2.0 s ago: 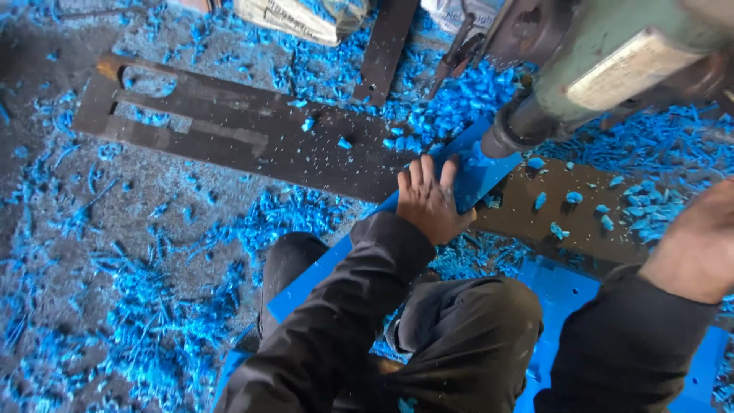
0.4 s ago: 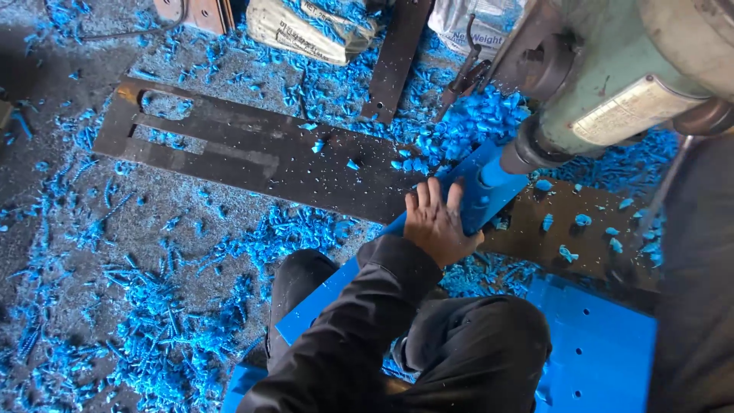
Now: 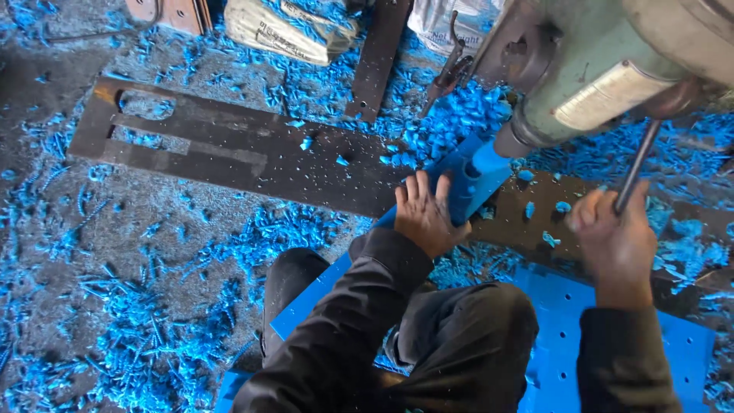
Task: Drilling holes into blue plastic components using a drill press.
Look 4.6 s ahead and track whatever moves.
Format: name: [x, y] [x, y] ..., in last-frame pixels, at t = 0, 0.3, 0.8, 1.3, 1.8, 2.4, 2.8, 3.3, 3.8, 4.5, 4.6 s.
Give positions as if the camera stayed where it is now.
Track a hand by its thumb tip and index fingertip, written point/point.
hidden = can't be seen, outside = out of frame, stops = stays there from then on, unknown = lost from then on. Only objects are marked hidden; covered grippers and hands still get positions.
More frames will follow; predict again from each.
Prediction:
blue plastic strip with two holes: [392, 236] [377, 271] outside stops
drill press feed handle: [638, 166] [656, 214] stops
left hand: [468, 224]/[442, 173] [460, 260]/[441, 200] [500, 394]/[495, 373] outside [442, 72]/[449, 65] [445, 180]/[437, 168] [497, 192]/[489, 155] [444, 165]/[441, 158] [495, 190]/[494, 155] [413, 219]/[416, 187] [422, 222]/[428, 189]
right hand: [639, 184]/[603, 215] [606, 223]/[570, 249] [492, 319]/[487, 318] [437, 325]/[444, 324] [435, 332]/[449, 334] [436, 332]/[449, 334] [438, 334]/[452, 336] [439, 333]/[454, 336] [442, 333]/[457, 333] [499, 204]/[502, 196] [496, 184]/[498, 177]

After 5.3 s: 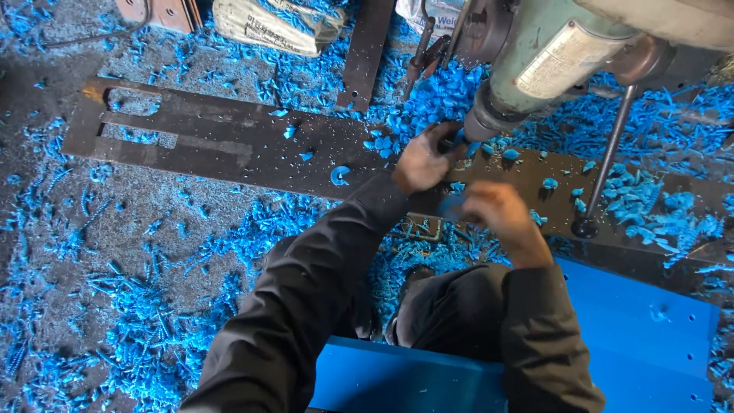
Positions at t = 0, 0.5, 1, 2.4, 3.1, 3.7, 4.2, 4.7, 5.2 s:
blue plastic strip with two holes: [419, 379] [419, 379] [419, 379] [419, 379] [419, 379] [419, 379] [395, 374] stops
left hand: [465, 148]/[460, 125] [416, 179]/[406, 149] [458, 133]/[463, 117] [454, 248]/[457, 227] [386, 205]/[382, 173] [361, 200]/[349, 151] outside/[437, 346] unknown
right hand: [474, 193]/[473, 201] [476, 146]/[478, 146] [476, 154]/[471, 153] [471, 210]/[485, 193] [541, 184]/[542, 171] [513, 259]/[528, 231] [534, 353]/[537, 345] [509, 303]/[517, 291] [502, 300]/[508, 289]

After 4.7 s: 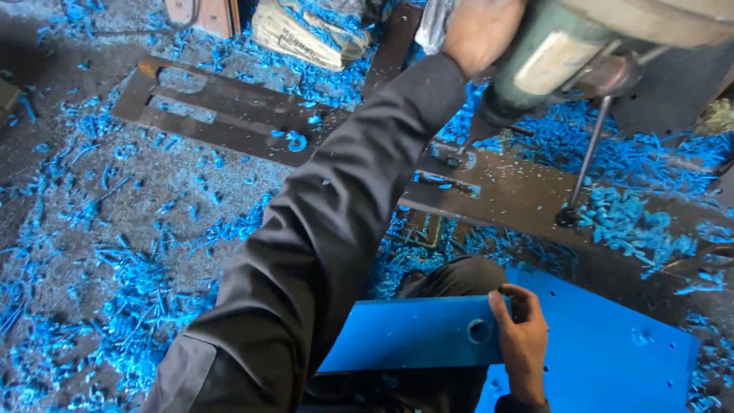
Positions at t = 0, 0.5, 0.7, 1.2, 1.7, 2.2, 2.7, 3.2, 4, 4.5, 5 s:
blue plastic strip with two holes: [384, 335] [385, 329] [384, 321] [249, 322] outside hidden hidden hidden hidden hidden hidden
blue plastic strip with two holes: hidden hidden hidden hidden hidden hidden [496, 411] outside outside outside [493, 349]
right hand: [495, 295]/[504, 288] [488, 290]/[495, 283] [489, 279]/[491, 276] [390, 239]/[388, 229] [331, 292]/[337, 275] [362, 319]/[363, 298] [496, 372]/[505, 373] outside outside outside [532, 373]/[531, 336]

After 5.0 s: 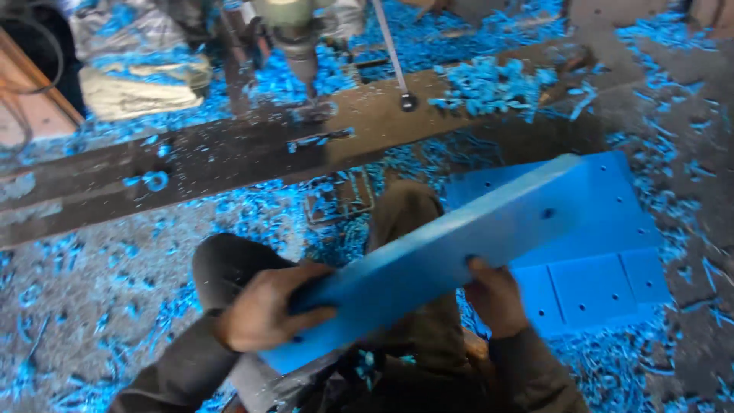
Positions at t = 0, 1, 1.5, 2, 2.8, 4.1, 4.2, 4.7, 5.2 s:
blue plastic strip with two holes: [427, 264] [261, 258] [301, 295] [304, 302] [255, 261] [205, 204] [217, 190] [247, 164] [251, 165]
drill press feed handle: [390, 46] [390, 46] [390, 46] [390, 46] [390, 46] outside outside outside outside
left hand: [327, 316]/[328, 270] [235, 312]/[211, 291] [312, 345]/[306, 306] [325, 371]/[325, 342] [265, 284]/[230, 248] [284, 195]/[257, 144] [297, 181]/[270, 131] [323, 156]/[288, 104] [327, 141]/[293, 87]
right hand: [481, 263]/[470, 234] [297, 275]/[289, 262] [326, 240]/[327, 250] [325, 219]/[316, 266] [310, 241]/[330, 205] outside/[400, 4] outside/[403, 29] outside/[397, 30] outside

